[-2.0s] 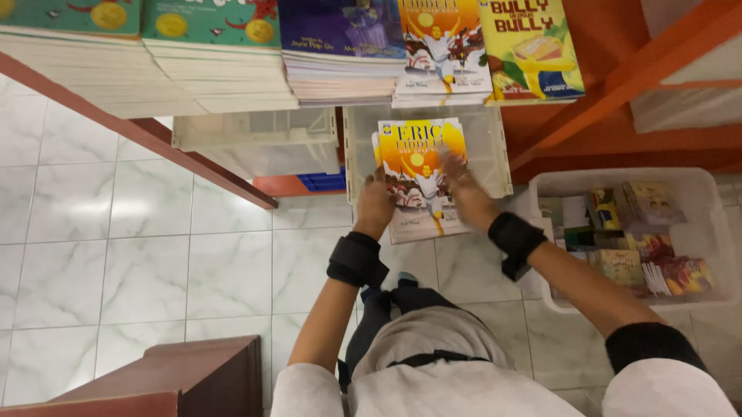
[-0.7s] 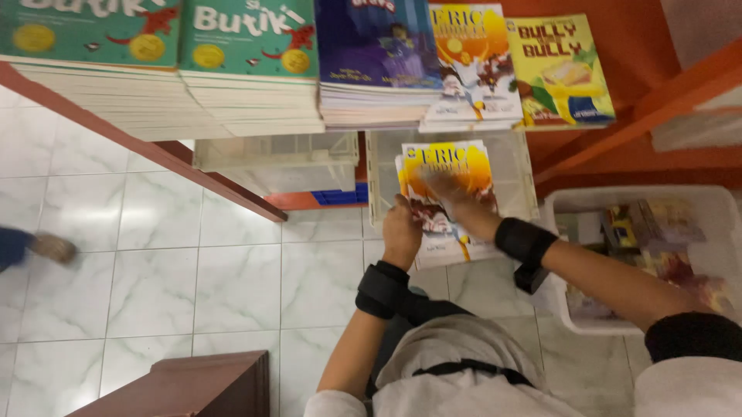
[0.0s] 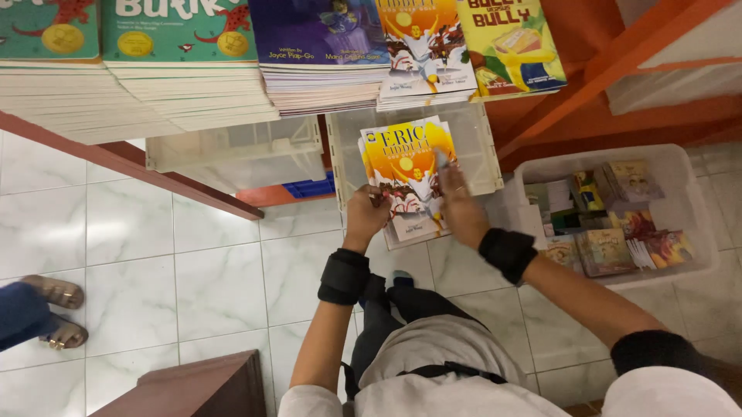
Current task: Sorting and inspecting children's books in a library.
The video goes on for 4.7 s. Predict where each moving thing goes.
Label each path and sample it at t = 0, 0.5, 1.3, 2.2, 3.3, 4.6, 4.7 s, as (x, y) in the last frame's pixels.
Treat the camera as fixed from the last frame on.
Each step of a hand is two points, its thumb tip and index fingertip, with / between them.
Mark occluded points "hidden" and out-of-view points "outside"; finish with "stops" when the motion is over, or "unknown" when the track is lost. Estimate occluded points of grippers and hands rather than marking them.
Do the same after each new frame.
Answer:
orange Eric Liddell picture book: (412, 180) (449, 152) (433, 192) (432, 186) (433, 181) stops
small gray wiping cloth: (442, 160) (455, 146) (477, 124) (398, 228) (449, 144) (453, 155) (457, 131)
left hand: (389, 198)/(380, 194) (445, 184)/(446, 173) (387, 219)/(393, 188) (383, 196)/(388, 188) (387, 191)/(393, 170) (393, 219)/(391, 177) (391, 219)/(390, 177)
right hand: (446, 205)/(446, 168) (469, 187)/(476, 146) (476, 154)/(477, 127) (409, 234)/(395, 215) (462, 185)/(443, 159) (466, 185)/(453, 155) (460, 161)/(452, 130)

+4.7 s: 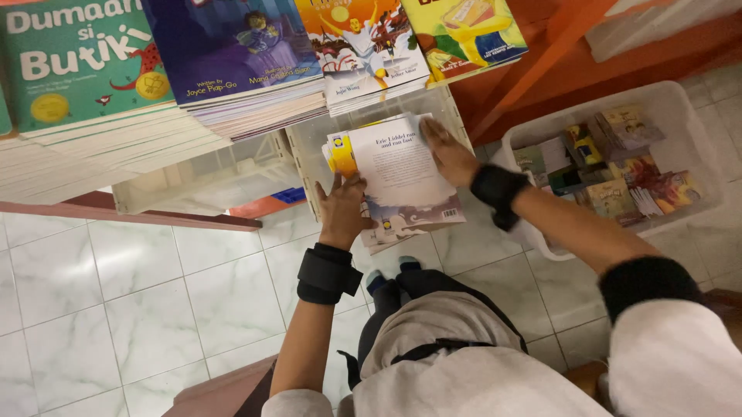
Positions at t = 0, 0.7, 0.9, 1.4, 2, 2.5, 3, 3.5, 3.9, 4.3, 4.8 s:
orange Eric Liddell picture book: (407, 176) (406, 182) (405, 180) (410, 177) (407, 173) (389, 185) (391, 196) (395, 189) stops
small gray wiping cloth: (427, 124) (421, 115) (364, 149) (442, 140) (448, 155) (390, 179) (409, 150) (385, 218) (356, 159) (413, 141) (382, 214)
left hand: (373, 227)/(365, 186) (372, 230)/(365, 186) (373, 230)/(366, 188) (377, 225)/(368, 182) (386, 215)/(364, 180) (383, 183)/(390, 185) (363, 212)/(347, 186) (362, 214)/(351, 182) (360, 219)/(354, 189) (358, 222)/(351, 186) (364, 218)/(355, 185)
right hand: (435, 154)/(421, 124) (426, 145)/(425, 114) (388, 179)/(362, 156) (437, 167)/(442, 136) (454, 166)/(448, 148) (404, 186)/(395, 163) (414, 152)/(416, 137) (401, 226)/(377, 213) (388, 191)/(369, 174) (434, 176)/(414, 148) (418, 228)/(390, 212)

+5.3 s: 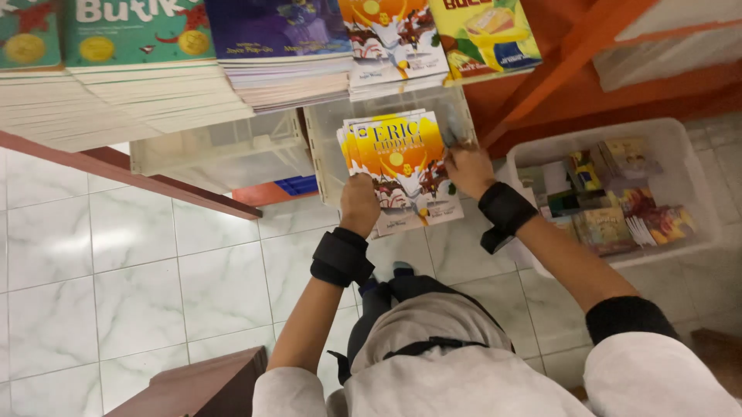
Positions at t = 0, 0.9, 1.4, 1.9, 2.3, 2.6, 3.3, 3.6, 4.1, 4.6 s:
orange Eric Liddell picture book: (407, 173) (387, 166) (386, 169) (382, 176) (381, 186) (396, 174) (444, 104) (408, 62) (387, 36) (380, 30)
small gray wiping cloth: (451, 133) (457, 148) stops
left hand: (371, 192)/(369, 187) (395, 171)/(392, 177) (393, 176)/(396, 173) (303, 206)/(303, 213) (300, 219)/(302, 224) (338, 198)/(348, 203) (422, 199)/(415, 150) (380, 134)/(366, 108) (377, 122)/(371, 103) (377, 114)/(376, 92)
right hand: (448, 158)/(450, 156) (409, 176)/(399, 175) (400, 184)/(397, 174) (469, 170)/(467, 166) (464, 181)/(458, 171) (464, 166)/(460, 182) (513, 122)/(507, 115) (462, 77)/(470, 70) (418, 92)/(430, 57) (411, 97)/(401, 67)

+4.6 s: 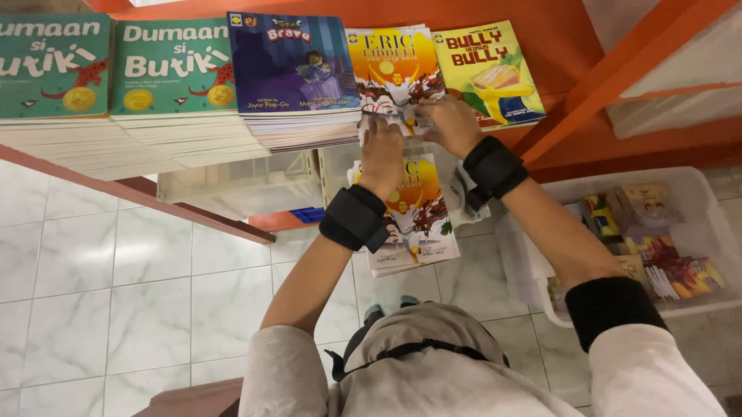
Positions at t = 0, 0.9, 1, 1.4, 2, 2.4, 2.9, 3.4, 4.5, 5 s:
orange Eric Liddell picture book: (412, 212) (412, 212) (412, 212) (398, 206) (391, 211) (391, 210) (387, 208) (388, 209) (393, 201) (398, 204)
small gray wiping cloth: (466, 197) (466, 197) (462, 182) (415, 182) (377, 176) (406, 174) (361, 154) (385, 177) (371, 221) (354, 223)
left hand: (391, 152)/(391, 132) (375, 189)/(365, 175) (371, 207)/(359, 200) (373, 227)/(358, 205) (363, 225)/(358, 198) (363, 224)/(358, 198) (364, 224)/(355, 196) (363, 222)/(358, 202) (372, 225)/(359, 220) (375, 228)/(361, 220)
right hand: (423, 138)/(415, 111) (456, 164)/(455, 143) (460, 194)/(465, 161) (425, 201)/(416, 180) (411, 199)/(395, 182) (440, 212)/(418, 190) (390, 182)/(379, 147) (408, 197)/(394, 177) (414, 237)/(393, 216) (390, 244)/(375, 222)

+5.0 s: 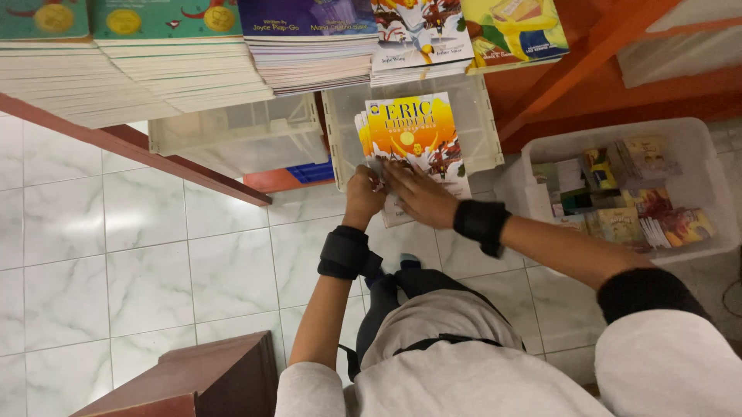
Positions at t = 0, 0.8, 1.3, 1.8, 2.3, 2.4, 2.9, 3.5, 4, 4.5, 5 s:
orange Eric Liddell picture book: (419, 154) (407, 133) (448, 134) (430, 163) (429, 160) (427, 163) (426, 163) (428, 162) (428, 158) (425, 165) (425, 167)
small gray wiping cloth: (380, 169) (409, 138) (450, 132) (485, 127) (405, 205) (402, 172) (389, 200) (375, 166) (382, 178) (450, 108) (429, 141)
left hand: (387, 185)/(373, 177) (404, 159)/(406, 155) (415, 179)/(414, 156) (387, 190)/(391, 159) (379, 175)/(389, 160) (379, 176)/(389, 161) (373, 171)/(369, 164) (375, 175)/(369, 170) (370, 162)/(367, 173) (381, 184)/(372, 180) (377, 180)/(369, 182)
right hand: (406, 200)/(390, 176) (409, 175)/(415, 137) (480, 161)/(469, 162) (476, 138)/(481, 145) (430, 226)/(405, 221) (430, 199)/(411, 192) (420, 220)/(391, 214) (410, 188)/(372, 167) (409, 199)/(378, 187) (463, 139)/(454, 106) (437, 169)/(424, 148)

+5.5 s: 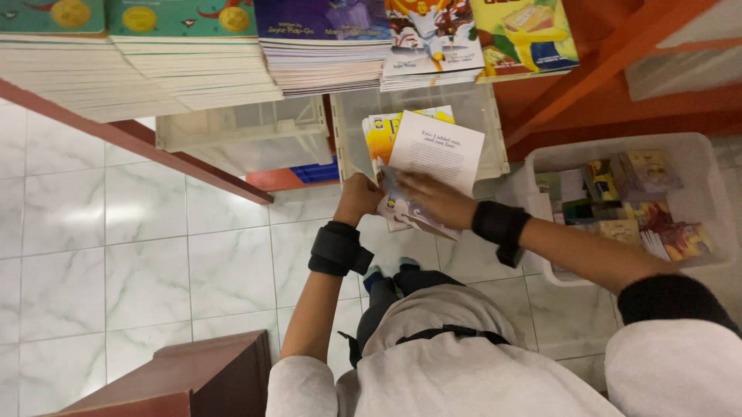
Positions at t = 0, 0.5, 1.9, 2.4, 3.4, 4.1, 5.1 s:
orange Eric Liddell picture book: (432, 171) (424, 172) (426, 188) (430, 180) (433, 175) (435, 172) (418, 161)
small gray wiping cloth: (392, 180) (421, 142) (405, 161) (429, 121) (400, 189) (480, 141) (480, 141)
left hand: (382, 187)/(375, 198) (381, 186)/(379, 180) (384, 172)/(389, 157) (391, 199)/(390, 150) (394, 202)/(387, 134) (398, 201)/(391, 151) (430, 163)/(424, 166)
right hand: (418, 209)/(396, 186) (443, 182)/(413, 149) (427, 194)/(411, 174) (449, 147)/(429, 121) (428, 219)/(405, 206) (474, 170)/(481, 162) (434, 165)/(429, 161)

